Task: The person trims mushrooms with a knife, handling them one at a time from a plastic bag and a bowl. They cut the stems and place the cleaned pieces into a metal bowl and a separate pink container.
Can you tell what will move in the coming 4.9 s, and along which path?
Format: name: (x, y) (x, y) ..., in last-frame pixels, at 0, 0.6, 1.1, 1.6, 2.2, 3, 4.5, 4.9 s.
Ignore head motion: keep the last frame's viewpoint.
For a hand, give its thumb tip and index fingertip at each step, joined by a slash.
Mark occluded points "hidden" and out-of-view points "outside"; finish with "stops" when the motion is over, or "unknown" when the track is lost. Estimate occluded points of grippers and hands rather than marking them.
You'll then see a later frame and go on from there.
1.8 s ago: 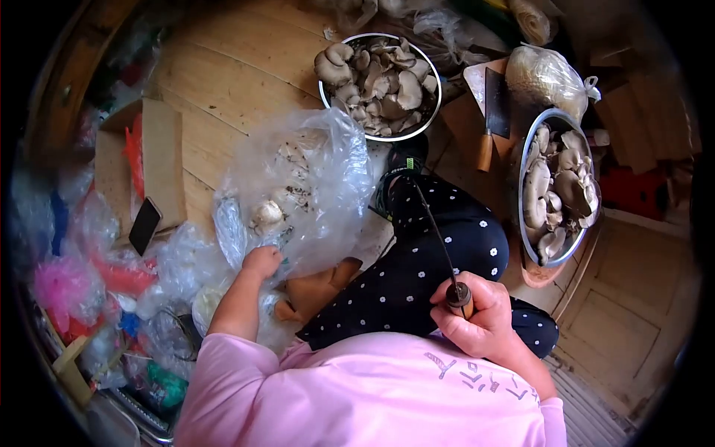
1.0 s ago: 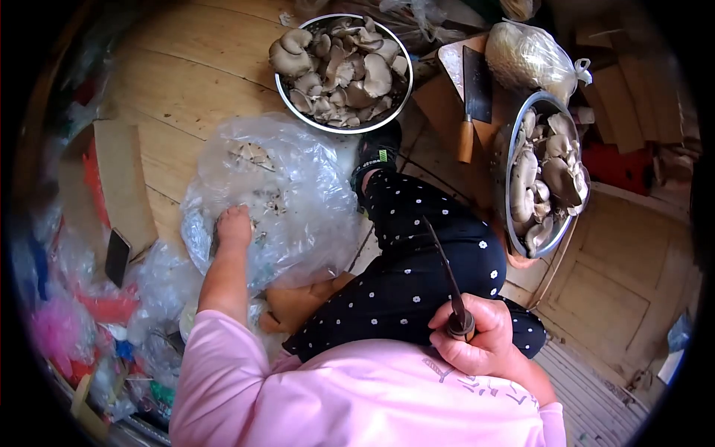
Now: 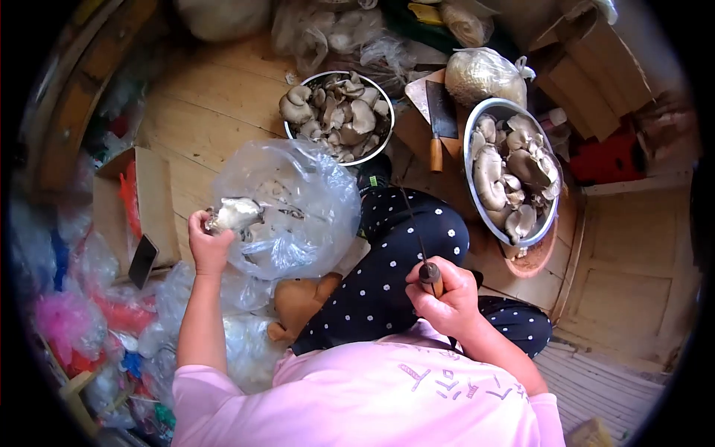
curved knife with wooden handle: (421, 246) (464, 272) (560, 261) (574, 264) (563, 264) (597, 281) (554, 217) (557, 218)
oyster mushroom cluster with broad grey cap: (236, 216) (356, 232) (530, 268) (552, 285) (545, 254) (563, 257) (563, 195) (564, 202)
left hand: (225, 230)/(209, 215) (335, 258)/(323, 198) (511, 292)/(545, 230) (564, 310)/(568, 246) (542, 248)/(547, 244) (542, 298)/(554, 247) (564, 191)/(563, 168) (565, 202)/(567, 181)
right hand: (413, 291)/(414, 282) (444, 303)/(443, 294) (539, 293)/(532, 276) (550, 296)/(548, 280) (541, 287)/(535, 277) (564, 289)/(568, 283) (544, 249)/(546, 240) (548, 248)/(551, 234)

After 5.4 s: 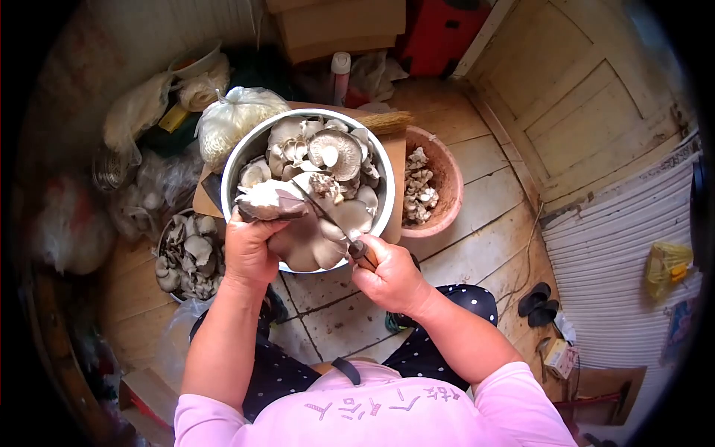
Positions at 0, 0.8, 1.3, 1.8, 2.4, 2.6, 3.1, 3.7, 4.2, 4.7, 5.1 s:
curved knife with wooden handle: (336, 227) (367, 232) (381, 213) (395, 231) (436, 227) (466, 227) (492, 208) (415, 230) (421, 243) (431, 244) (446, 233)
oyster mushroom cluster with broad grey cap: (299, 218) (325, 222) (353, 224) (365, 234) (401, 216) (421, 183) (416, 162) (366, 275) (358, 298) (362, 300) (350, 292)
left hand: (286, 219)/(277, 189) (322, 223)/(316, 192) (358, 221)/(354, 195) (375, 234)/(366, 203) (417, 210)/(411, 184) (439, 179)/(435, 151) (449, 161)/(443, 142) (387, 257)/(374, 241) (374, 271)/(377, 268) (378, 275)/(386, 275) (372, 265)/(370, 263)
right hand: (355, 270)/(353, 249) (385, 272)/(386, 264) (399, 261)/(403, 254) (399, 265)/(408, 260) (438, 255)/(438, 246) (463, 248)/(464, 243) (487, 246)/(480, 236) (406, 276)/(404, 264) (403, 302)/(407, 293) (423, 306)/(422, 300) (436, 289)/(433, 286)

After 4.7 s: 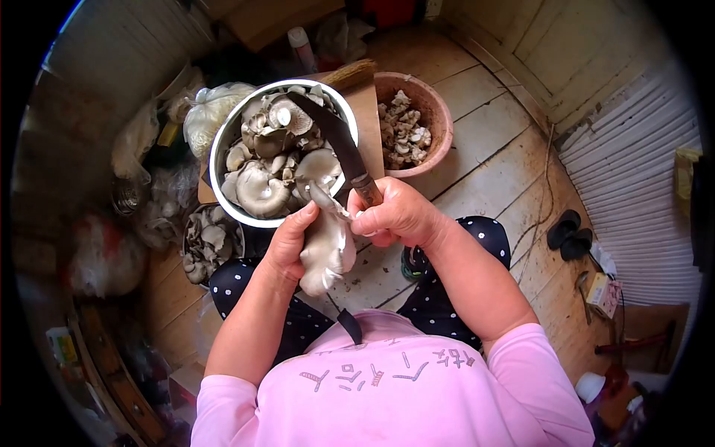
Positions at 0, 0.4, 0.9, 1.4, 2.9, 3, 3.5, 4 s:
curved knife with wooden handle: (350, 159) (364, 144) (447, 84) (403, 95) (209, 296) (209, 295) (206, 293) (206, 289)
oyster mushroom cluster with broad grey cap: (327, 238) (322, 234) (264, 179) (234, 161) stops
left hand: (313, 202)/(334, 205) (310, 196)/(319, 197) (242, 166)/(251, 162) (215, 179)/(218, 184) (247, 342)/(247, 339) (264, 355)/(268, 356) (274, 375)/(270, 376) (269, 362)/(261, 367)
right hand: (356, 225)/(358, 220) (368, 204)/(368, 202) (424, 109)/(425, 101) (391, 138)/(385, 129) (226, 342)/(224, 334) (227, 341)/(224, 334) (223, 342)/(219, 335) (222, 340)/(218, 332)

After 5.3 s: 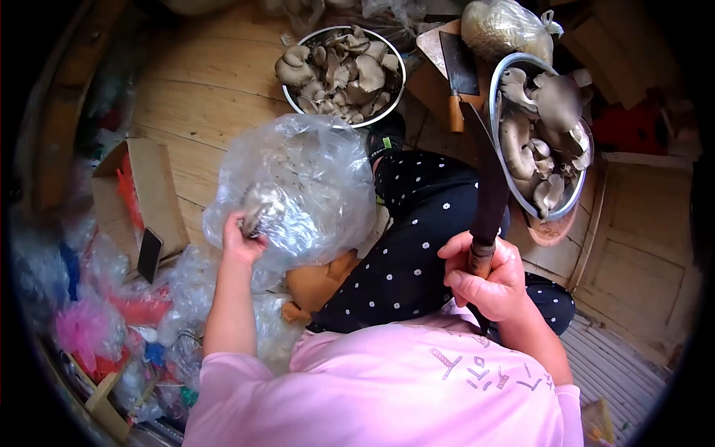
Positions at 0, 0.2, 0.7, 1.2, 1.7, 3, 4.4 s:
curved knife with wooden handle: (490, 207) (496, 213) (503, 228) (598, 266) (628, 274) (624, 190) (609, 190)
oyster mushroom cluster with several small caps: (263, 210) (291, 244) (469, 376) (595, 336) (633, 276) (620, 140) (606, 144)
left hand: (243, 209)/(251, 209) (258, 226)/(271, 227) (302, 257)/(338, 247) (564, 327)/(571, 266) (635, 241)/(630, 233) (620, 122)/(616, 113) (614, 132)/(607, 113)
right hand: (453, 280)/(445, 255) (460, 283)/(456, 261) (470, 290)/(470, 270) (554, 323)/(569, 270) (613, 287)/(611, 270) (619, 218)/(609, 207) (599, 225)/(594, 214)

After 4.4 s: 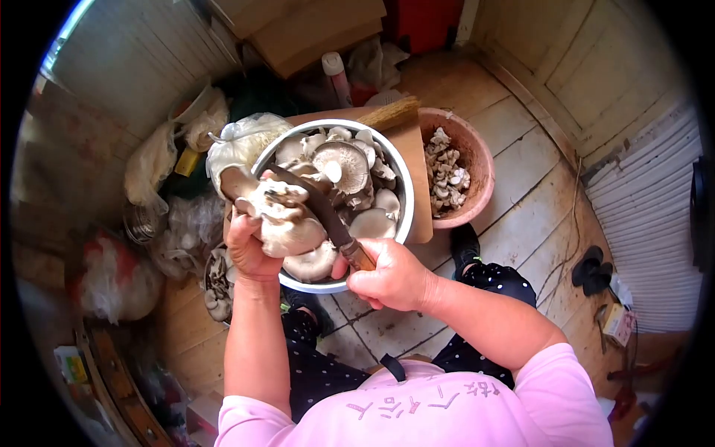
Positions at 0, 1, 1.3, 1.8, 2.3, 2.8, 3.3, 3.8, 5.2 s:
curved knife with wooden handle: (334, 227) (337, 223) (333, 235) (339, 240) (347, 236) (352, 234) (385, 196) (380, 179) (329, 233)
oyster mushroom cluster with several small caps: (277, 212) (283, 218) (299, 229) (314, 237) (295, 232) (294, 231) (300, 223) (305, 209) (269, 203)
left hand: (249, 218)/(260, 176) (258, 208)/(274, 193) (277, 217)/(287, 195) (303, 226)/(300, 199) (281, 222)/(286, 197) (281, 221)/(291, 197) (283, 215)/(285, 196) (299, 208)/(274, 187) (281, 204)/(250, 190)
right hand: (351, 283)/(340, 277) (355, 263)/(352, 253) (366, 261)/(359, 243) (359, 257)/(364, 245) (383, 251)/(373, 244) (384, 249)/(378, 241) (374, 241)/(368, 242) (358, 220)/(358, 210) (332, 275)/(331, 264)

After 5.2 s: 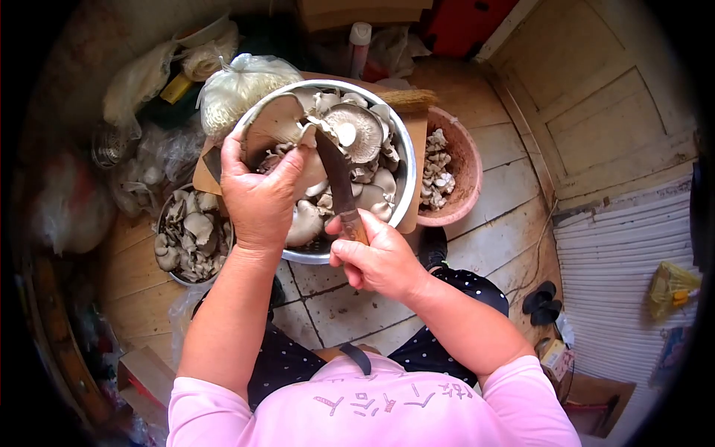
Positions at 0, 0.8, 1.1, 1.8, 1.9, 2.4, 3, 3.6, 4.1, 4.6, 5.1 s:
curved knife with wooden handle: (342, 196) (368, 181) (372, 169) (403, 157) (409, 157) (424, 165) (443, 155) (392, 165) (359, 197) (361, 194) (365, 189)
oyster mushroom cluster with several small caps: (286, 143) (297, 147) (312, 143) (318, 163) (320, 161) (349, 196) (378, 180) (358, 180) (328, 136) (321, 131) (344, 136)
left hand: (302, 147)/(267, 122) (303, 144)/(269, 122) (305, 160)/(304, 131) (292, 154)/(305, 129) (290, 156)/(309, 123) (326, 221)/(330, 125) (350, 178)/(334, 155) (350, 195)/(337, 161) (293, 138)/(296, 142) (284, 138)/(300, 139) (302, 144)/(314, 148)
right hand: (335, 244)/(332, 231) (353, 229)/(351, 216) (357, 216)/(358, 203) (372, 201)/(375, 181) (376, 202)/(379, 178) (386, 230)/(383, 195) (405, 204)/(412, 176) (382, 216)/(389, 183) (376, 238)/(384, 214) (373, 234)/(380, 212) (376, 226)/(384, 211)

